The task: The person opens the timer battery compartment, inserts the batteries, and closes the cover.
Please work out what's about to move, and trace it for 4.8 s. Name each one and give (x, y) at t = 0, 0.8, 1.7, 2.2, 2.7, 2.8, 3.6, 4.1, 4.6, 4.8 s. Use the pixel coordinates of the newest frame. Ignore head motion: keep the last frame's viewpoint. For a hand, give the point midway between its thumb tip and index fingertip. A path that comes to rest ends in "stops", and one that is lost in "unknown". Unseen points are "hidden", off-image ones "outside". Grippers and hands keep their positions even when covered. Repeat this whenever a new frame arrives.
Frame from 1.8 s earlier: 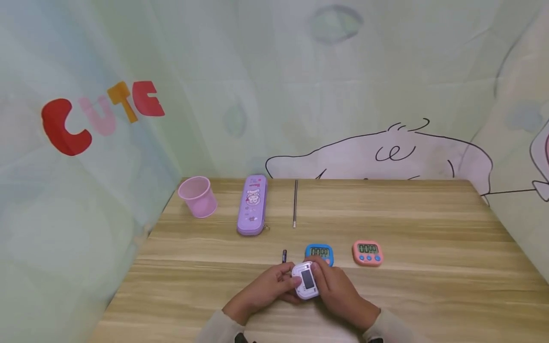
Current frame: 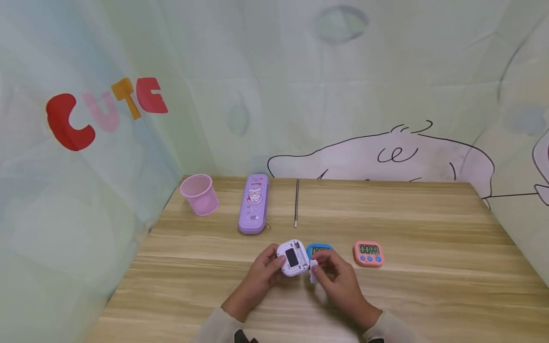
white digital timer: (293, 258) (277, 245) (266, 237) (264, 236) (264, 237) (263, 237) (264, 237) (265, 237) stops
white battery cover: (313, 271) (300, 294) (299, 298) stops
left hand: (277, 254) (262, 238) (250, 232) (247, 231) (248, 231) stops
right hand: (301, 261) (287, 284) (287, 287) (287, 287) (287, 274) (285, 269) (272, 255) stops

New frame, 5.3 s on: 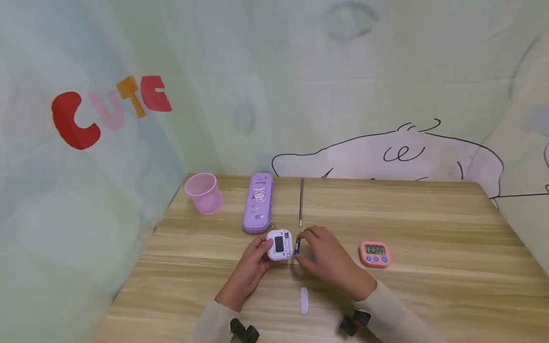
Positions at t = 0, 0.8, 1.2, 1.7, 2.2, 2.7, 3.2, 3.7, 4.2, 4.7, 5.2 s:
white digital timer: (280, 245) (287, 254) (288, 255) (288, 256) (288, 256) (289, 256) (290, 259) (292, 261) (294, 263) (291, 259) (289, 253)
small black battery: (298, 247) (298, 255) (296, 256) (297, 258) (297, 258) (298, 256) (299, 260) (300, 261) (302, 263) (300, 259) (296, 253)
left hand: (264, 236) (271, 246) (273, 249) (274, 250) (274, 249) (276, 250) (276, 251) (278, 254) (280, 256) (278, 252) (274, 246)
right hand: (287, 245) (287, 254) (287, 256) (286, 257) (287, 255) (288, 253) (287, 255) (288, 258) (291, 259) (288, 255) (290, 262)

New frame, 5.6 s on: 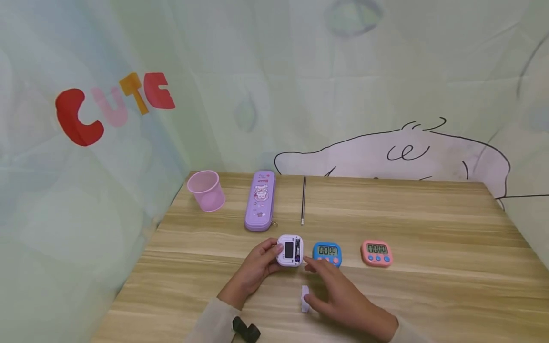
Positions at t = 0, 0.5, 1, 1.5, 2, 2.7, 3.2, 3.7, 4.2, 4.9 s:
white battery cover: (305, 298) (305, 298) (305, 298) (306, 297) (309, 298) (306, 292) (310, 279) (311, 261) (304, 253) (302, 256)
right hand: (293, 275) (293, 288) (294, 293) (294, 294) (297, 295) (295, 284) (298, 272) (301, 254) (294, 246) (294, 249)

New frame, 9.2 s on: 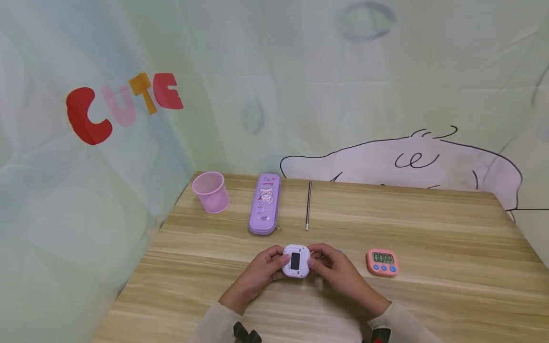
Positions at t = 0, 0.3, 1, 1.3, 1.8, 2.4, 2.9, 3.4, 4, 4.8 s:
white digital timer: (296, 261) (296, 260) (296, 258) (298, 257) (297, 255) (297, 250) (297, 249) stops
left hand: (280, 255) (281, 254) (281, 246) (282, 246) (277, 244) (276, 241) (276, 242) (277, 243) (278, 242) (280, 247)
right hand: (296, 254) (296, 251) (292, 256) (292, 255) (291, 254) (292, 252) (292, 254) (299, 252) (301, 242) (297, 249)

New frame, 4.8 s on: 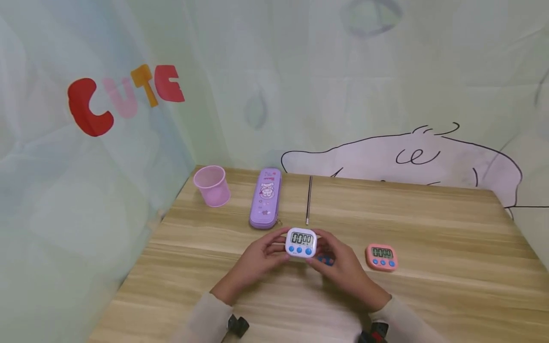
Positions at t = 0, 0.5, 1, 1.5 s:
white digital timer: (301, 242) (294, 246) (287, 251) (284, 251)
left hand: (280, 241) (275, 245) (267, 249) (264, 249)
right hand: (298, 244) (290, 247) (283, 252) (280, 253)

